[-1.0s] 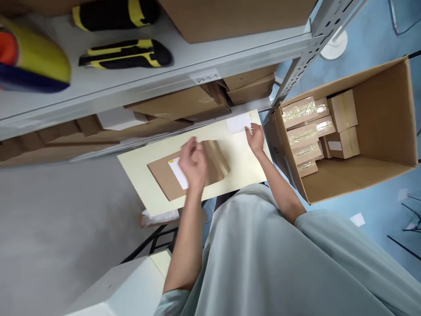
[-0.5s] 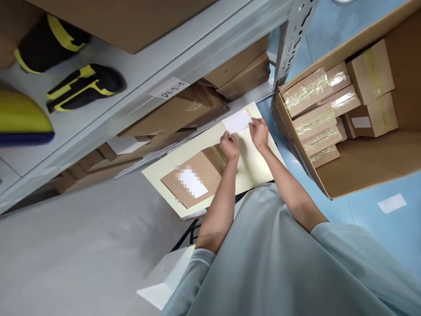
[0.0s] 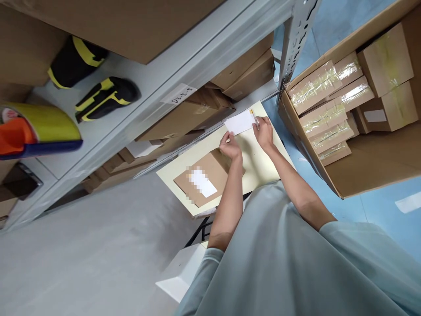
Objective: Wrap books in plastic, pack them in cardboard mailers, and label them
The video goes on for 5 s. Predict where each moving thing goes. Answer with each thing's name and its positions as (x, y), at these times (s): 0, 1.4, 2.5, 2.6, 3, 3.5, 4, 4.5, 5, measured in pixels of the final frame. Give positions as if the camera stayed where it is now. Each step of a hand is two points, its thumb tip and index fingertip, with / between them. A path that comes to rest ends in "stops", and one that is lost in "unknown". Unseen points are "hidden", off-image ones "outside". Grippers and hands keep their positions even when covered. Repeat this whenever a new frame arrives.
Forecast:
white shipping label with yellow corner mark: (239, 122) (240, 121) (261, 110) (261, 110) (265, 113) (289, 128) (232, 180) (221, 234) (214, 263)
right hand: (254, 124)/(253, 119) (250, 126)/(250, 118) (270, 94)/(272, 102) (272, 93)/(272, 102) (276, 98)/(275, 106) (298, 124)/(293, 128) (244, 206)/(239, 200) (220, 266)/(210, 233) (213, 301)/(198, 256)

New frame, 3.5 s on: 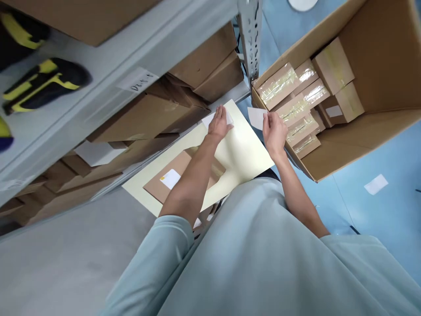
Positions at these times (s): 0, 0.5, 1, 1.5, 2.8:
white shipping label with yellow corner mark: (258, 118) (203, 167) (190, 220) (181, 247) (189, 255)
left hand: (238, 124)/(225, 108) (209, 191)/(224, 180) (194, 257)/(206, 227) (204, 277)/(205, 259) (185, 261)/(191, 250)
right hand: (264, 112)/(262, 119) (220, 195)/(215, 190) (193, 251)/(182, 224) (182, 283)/(166, 246) (180, 273)/(186, 237)

